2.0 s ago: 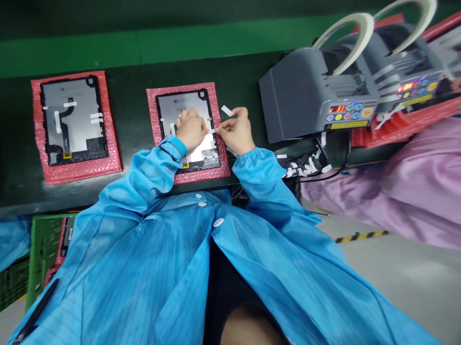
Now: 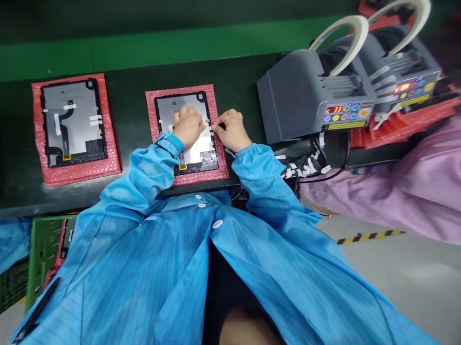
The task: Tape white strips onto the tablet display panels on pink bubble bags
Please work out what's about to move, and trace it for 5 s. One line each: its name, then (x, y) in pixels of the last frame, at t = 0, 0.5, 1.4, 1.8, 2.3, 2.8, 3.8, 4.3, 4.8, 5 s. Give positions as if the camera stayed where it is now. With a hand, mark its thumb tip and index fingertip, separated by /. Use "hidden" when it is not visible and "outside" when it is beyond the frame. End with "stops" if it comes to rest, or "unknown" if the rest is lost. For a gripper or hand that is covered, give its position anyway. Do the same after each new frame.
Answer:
tablet display panel on pink bubble bag: (187, 133) (187, 133) (187, 134) (176, 129) (82, 122) (78, 129) (70, 127) stops
white tape strip: (209, 128) (209, 130) (182, 140) (182, 140) hidden hidden hidden hidden hidden hidden
white tape strip: hidden hidden hidden hidden hidden hidden (331, 132) outside outside outside
left hand: (205, 126)/(201, 131) (205, 129)/(200, 124) (153, 134)/(154, 132) (140, 129)/(144, 126) (37, 124)/(35, 119) (42, 129)/(39, 124) (197, 119)/(198, 115) (199, 91)/(199, 96) (202, 93)/(203, 96) (200, 85)/(200, 90)
right hand: (211, 126)/(212, 129) (215, 127)/(215, 127) (207, 119)/(215, 124) (191, 112)/(188, 119) (101, 108)/(103, 101) (104, 119)/(105, 114) (340, 127)/(328, 143) (253, 15)/outside outside outside

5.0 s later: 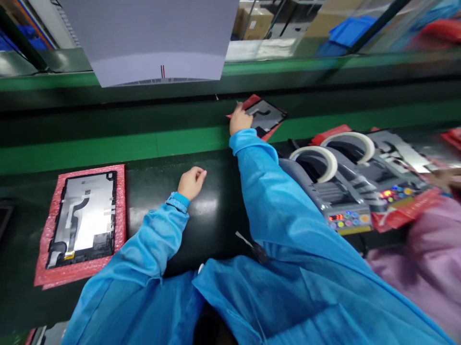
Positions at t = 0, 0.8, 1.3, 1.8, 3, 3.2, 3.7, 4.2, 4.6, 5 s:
tablet display panel on pink bubble bag: (261, 117) (201, 213) (200, 217) stops
white tape strip: (238, 103) (201, 243) (208, 195) (196, 197) hidden hidden hidden hidden hidden hidden
white tape strip: hidden hidden hidden hidden (346, 255) (356, 260) (385, 254) (337, 270) (272, 236) (251, 211)
white tape strip: hidden hidden hidden hidden hidden hidden (340, 238) (285, 256) (241, 231) (229, 217)
left hand: (204, 173)/(204, 176) (180, 208)/(177, 201) (198, 217)/(199, 207) (200, 223)/(197, 203) (203, 219)/(202, 197) (212, 223)/(208, 201) (230, 236)/(231, 224) (271, 247)/(257, 227) (233, 217)/(222, 218) (221, 206)/(214, 208)
right hand: (237, 116)/(238, 110) (212, 261)/(198, 243) (209, 195)/(214, 199) (199, 195)/(199, 198) (338, 230)/(328, 241) (349, 238)/(335, 246) (347, 232)/(348, 234) (279, 244)/(304, 234) (240, 223)/(261, 214) (227, 207)/(241, 196)

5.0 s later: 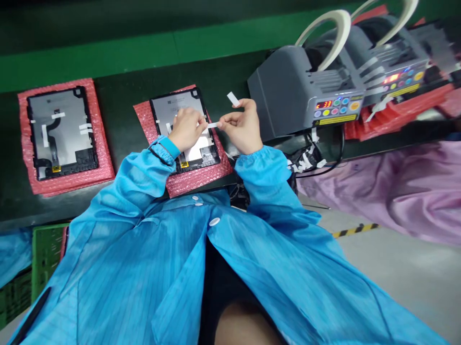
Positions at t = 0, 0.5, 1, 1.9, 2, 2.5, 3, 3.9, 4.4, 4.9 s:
tablet display panel on pink bubble bag: (184, 131) (184, 131) (184, 131) (184, 131) (184, 131) (184, 131) (184, 131) (182, 132) (137, 135) (66, 143)
white tape strip: (233, 99) (223, 106) (221, 106) (206, 123) (206, 123) (205, 125) (202, 125) (202, 125) hidden hidden
white tape strip: (213, 126) (208, 129) (206, 130) (204, 130) (204, 130) (204, 130) (204, 130) (204, 130) hidden hidden
left hand: (207, 122)/(201, 127) (201, 128)/(199, 132) (203, 130)/(199, 131) (199, 121)/(199, 125) (199, 121)/(198, 126) (200, 121)/(198, 126) (202, 122)/(198, 118) (147, 139)/(150, 140) (103, 133)/(95, 138) (34, 148)/(26, 141)
right hand: (212, 120)/(229, 106) (206, 125)/(218, 112) (207, 126)/(217, 111) (208, 121)/(210, 125) (209, 121)/(209, 125) (207, 122)/(208, 125) (214, 127)/(207, 123) (204, 120)/(203, 127) (152, 130)/(156, 115) (93, 132)/(93, 136)

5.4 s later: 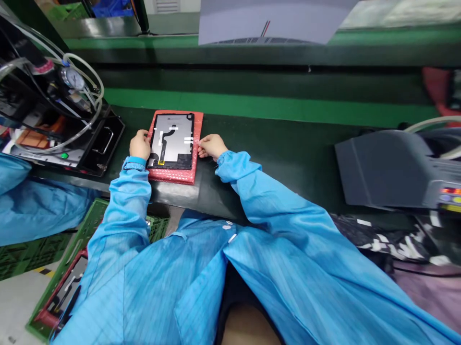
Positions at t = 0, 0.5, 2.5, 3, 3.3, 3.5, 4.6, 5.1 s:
tablet display panel on pink bubble bag: (450, 91) (450, 91) hidden (358, 81) (293, 123) (283, 137) (254, 179) (254, 177)
white tape strip: hidden hidden hidden (335, 52) (269, 131) (345, 144) (298, 177) (259, 162)
left hand: (146, 139)/(147, 133) (254, 173)/(257, 164) (280, 141)/(280, 145) (271, 123)/(274, 126) (267, 128)/(265, 129) (258, 149)/(256, 145) (221, 169)/(224, 161) (248, 183)/(252, 172)
right hand: (199, 144)/(199, 145) (386, 206)/(384, 216) unknown

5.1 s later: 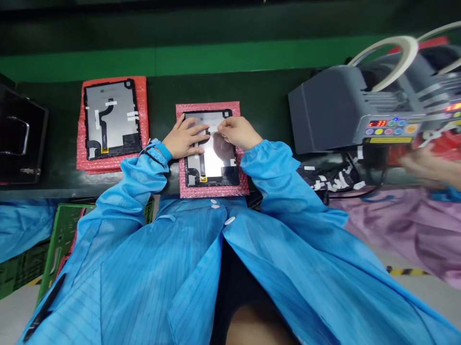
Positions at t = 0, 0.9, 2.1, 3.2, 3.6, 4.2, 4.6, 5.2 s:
white tape strip: hidden hidden (407, 149) (277, 126) (262, 125) (250, 130) (248, 129) (241, 140)
white tape strip: hidden hidden (369, 149) (251, 144) (239, 145) (234, 150) (233, 150) (229, 150)
left hand: (205, 155)/(209, 142) (208, 154)/(209, 138) (239, 136)/(236, 123) (250, 139)/(235, 146) (234, 140)/(227, 147) (228, 148)/(223, 153) (228, 148)/(225, 153) (235, 132)/(226, 134)
right hand: (213, 128)/(219, 132) (211, 129)/(216, 124) (408, 149)/(389, 156) (256, 146)/(272, 133) (239, 141)/(255, 131) (232, 149)/(245, 134) (230, 146)/(243, 133) (248, 140)/(245, 145)

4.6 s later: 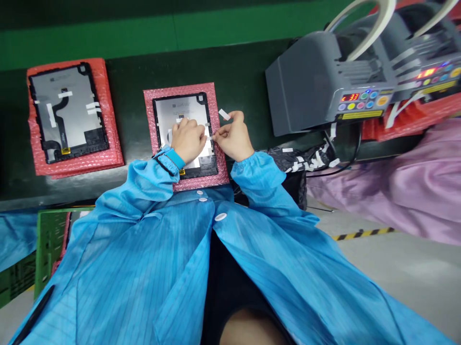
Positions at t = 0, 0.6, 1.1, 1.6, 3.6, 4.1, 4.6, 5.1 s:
tablet display panel on pink bubble bag: (185, 136) (185, 136) (185, 136) (185, 136) (69, 117) (61, 116) stops
tablet display panel on pink bubble bag: (306, 5) (306, 5) (306, 5) (306, 5) (306, 5) (252, 1) outside (194, 138)
white tape strip: (224, 114) (215, 127) (210, 129) (208, 131) (95, 108) hidden hidden hidden
left hand: (204, 136)/(202, 142) (208, 118)/(201, 122) (201, 125)/(199, 130) (201, 130)/(198, 134) (29, 121)/(31, 120) (162, 135)/(166, 136) (158, 81)/(172, 87) (164, 134)/(159, 116)
right hand: (207, 134)/(219, 119) (219, 127)/(220, 132) (210, 125)/(216, 130) (211, 129)/(211, 133) (115, 84)/(117, 93) unknown

